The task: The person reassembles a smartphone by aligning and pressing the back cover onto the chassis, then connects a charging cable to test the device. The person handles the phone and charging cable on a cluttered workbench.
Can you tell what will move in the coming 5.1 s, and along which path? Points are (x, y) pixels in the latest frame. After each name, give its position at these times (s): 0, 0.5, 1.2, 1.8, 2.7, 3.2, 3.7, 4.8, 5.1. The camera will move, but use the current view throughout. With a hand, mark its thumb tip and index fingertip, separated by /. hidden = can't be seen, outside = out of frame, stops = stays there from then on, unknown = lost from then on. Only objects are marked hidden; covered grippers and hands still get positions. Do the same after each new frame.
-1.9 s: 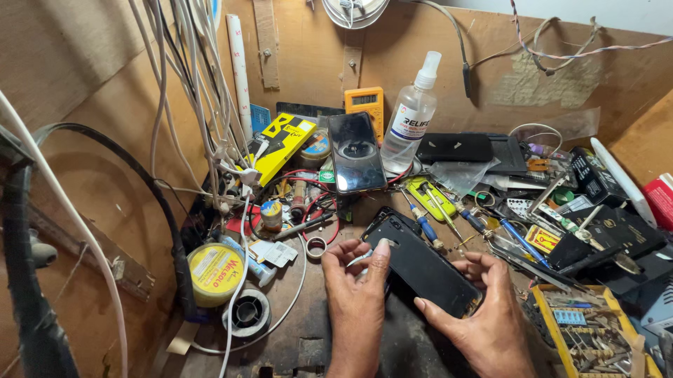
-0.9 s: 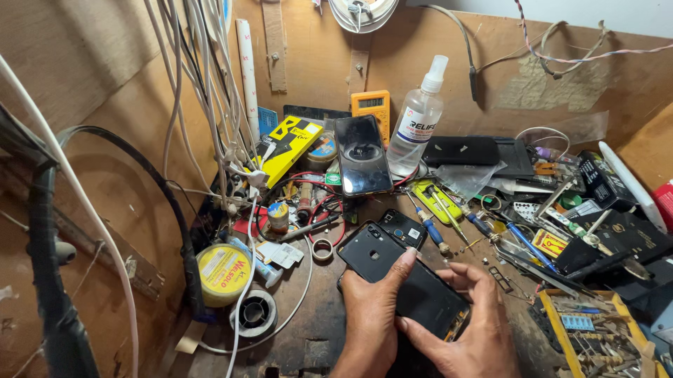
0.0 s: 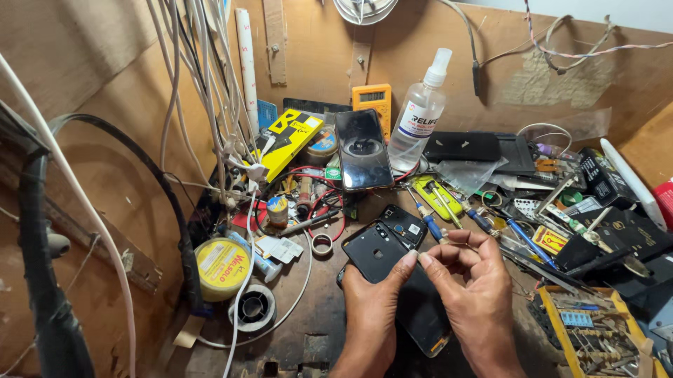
tiny silver phone side button: hidden hidden (417, 284) (421, 286) (425, 279) (434, 275) hidden hidden hidden
left hand: (412, 258)/(396, 246) (403, 262)/(388, 251) (395, 266)/(382, 254) (397, 268)/(383, 253) (422, 280)/(407, 260) (418, 278)/(407, 256) (417, 281)/(404, 254) (417, 271)/(400, 251) (416, 269)/(385, 246)
right hand: (425, 258)/(450, 236) (432, 261)/(456, 242) (422, 282)/(447, 256) (425, 281)/(450, 242) (429, 274)/(458, 244) (439, 275)/(466, 244) (430, 276)/(455, 246) (439, 281)/(454, 253) (446, 270)/(472, 243)

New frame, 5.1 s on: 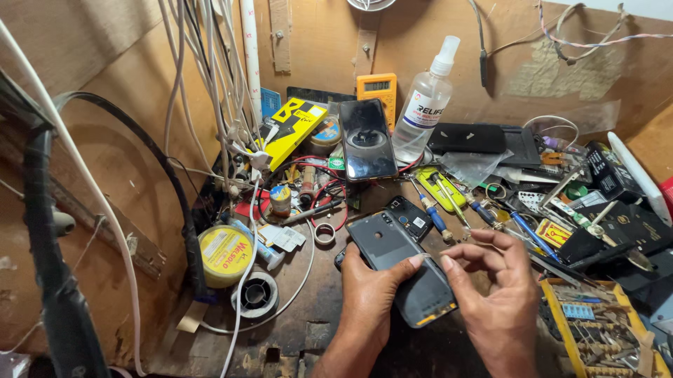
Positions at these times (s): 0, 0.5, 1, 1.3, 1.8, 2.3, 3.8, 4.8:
black phone back cover: (403, 267) (399, 268) (401, 268) (398, 267) (400, 268) (400, 267) (394, 270) (380, 269)
tiny silver phone side button: hidden hidden hidden (422, 271) (419, 273) (416, 275) (406, 283) (391, 280)
left hand: (418, 260)/(387, 237) (417, 263)/(383, 238) (417, 264)/(383, 239) (399, 260)/(378, 234) (398, 261)/(379, 237) (397, 258)/(379, 233) (401, 244)/(387, 235) (387, 243)/(378, 234)
right hand: (448, 262)/(475, 235) (429, 262)/(457, 236) (438, 264)/(464, 240) (429, 275)/(450, 244) (428, 288)/(439, 244) (441, 271)/(465, 243) (433, 269)/(448, 242) (412, 240)/(406, 243)

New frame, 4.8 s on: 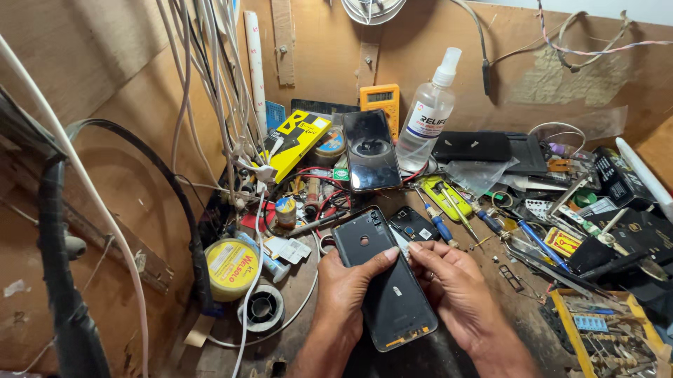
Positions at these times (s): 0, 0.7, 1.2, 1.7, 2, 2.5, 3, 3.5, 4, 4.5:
tiny silver phone side button: (397, 291) (397, 292) (397, 292) (398, 292) (400, 290) (400, 286) (403, 286) (406, 286) (409, 286) (411, 293)
right hand: (418, 249)/(412, 252) (413, 248)/(405, 252) (412, 247)/(406, 253) (413, 249)/(406, 253) (414, 248)/(407, 249) (437, 251)/(434, 238) (433, 260)/(427, 242) (432, 262)/(431, 242) (427, 273)/(423, 272) (428, 277)/(420, 277)

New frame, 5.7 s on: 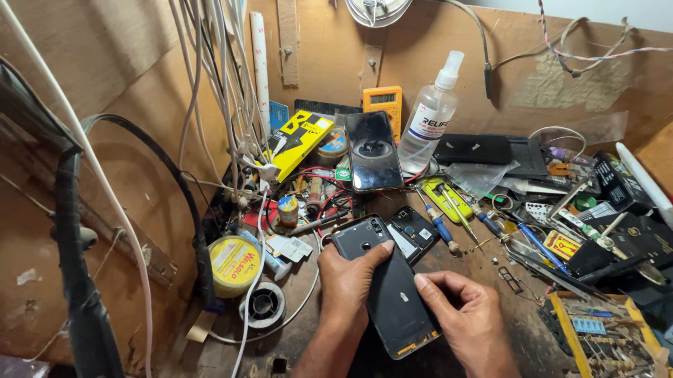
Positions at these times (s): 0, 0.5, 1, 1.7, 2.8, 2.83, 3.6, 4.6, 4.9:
black phone back cover: (387, 287) (392, 285) (405, 285) (405, 287) (402, 295) (402, 295) (388, 300) (369, 289) (370, 290)
tiny silver phone side button: (404, 297) (409, 295) (421, 293) (424, 297) hidden hidden hidden hidden hidden
left hand: (389, 246)/(379, 238) (383, 246)/(368, 242) (382, 248)/(368, 235) (388, 246)/(372, 237) (390, 254)/(380, 241) (391, 254)/(381, 241) (396, 258)/(384, 249) (372, 247)/(366, 238) (374, 248)/(366, 239)
right hand: (422, 283)/(413, 283) (425, 280)/(418, 279) (439, 277)/(428, 279) (433, 296)/(433, 294) (433, 295)/(431, 295) (431, 296)/(430, 295) (419, 301)/(419, 299) (391, 238)/(383, 243) (390, 240)/(382, 246)

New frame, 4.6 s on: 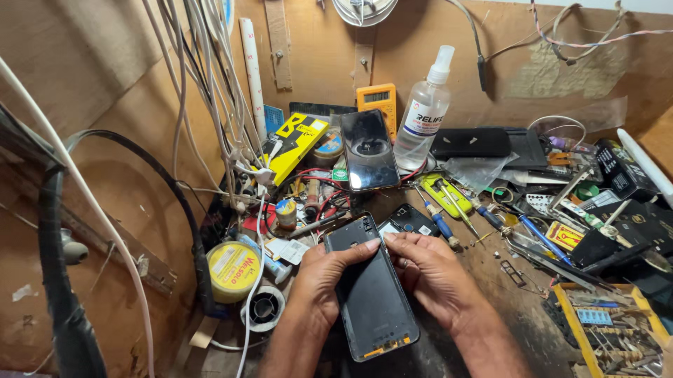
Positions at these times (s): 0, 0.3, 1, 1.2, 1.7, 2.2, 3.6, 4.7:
black phone back cover: (371, 288) (373, 289) (374, 289) (376, 286) (377, 284) (378, 284) (384, 275) (402, 265)
left hand: (372, 246)/(366, 237) (374, 247)/(367, 238) (375, 247)/(368, 236) (377, 244)/(370, 234) (375, 242)/(370, 234) (375, 243)/(369, 232) (388, 243)/(375, 228) (384, 234)/(379, 224)
right hand: (392, 237)/(384, 242) (391, 238)/(383, 245) (392, 235)/(384, 239) (395, 236)/(384, 242) (419, 247)/(411, 232) (442, 240)/(406, 231) (419, 273)/(403, 276) (445, 270)/(419, 274)

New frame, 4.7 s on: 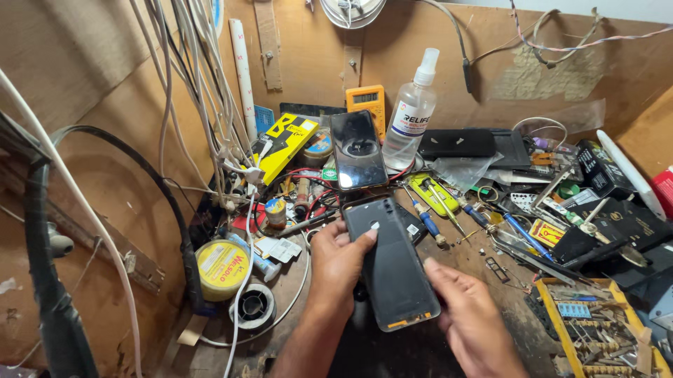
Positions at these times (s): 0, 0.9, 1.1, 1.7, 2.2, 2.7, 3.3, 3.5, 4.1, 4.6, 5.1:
black phone back cover: (391, 264) (467, 246) (468, 247) (467, 251) (464, 245) (447, 238) (413, 230) (406, 230) (397, 232) stops
open smartphone chassis with battery: (412, 228) (412, 228) (390, 245) (395, 244) (406, 246) (407, 237) (401, 231) (396, 232) (390, 232) stops
left hand: (373, 232)/(369, 223) (371, 218)/(356, 209) (393, 261)/(350, 225) (390, 266)/(358, 229) (372, 237)/(386, 230) (375, 206)/(413, 220) (382, 218)/(397, 197) (378, 208)/(410, 209) (374, 213)/(405, 206) (373, 212)/(403, 203) (377, 207)/(409, 208)
right hand: (433, 268)/(409, 273) (510, 251)/(446, 239) (508, 252)/(447, 241) (507, 255)/(449, 243) (504, 251)/(450, 242) (470, 244)/(434, 242) (410, 242)/(418, 219) (403, 244)/(415, 219) (392, 244)/(411, 223) stops

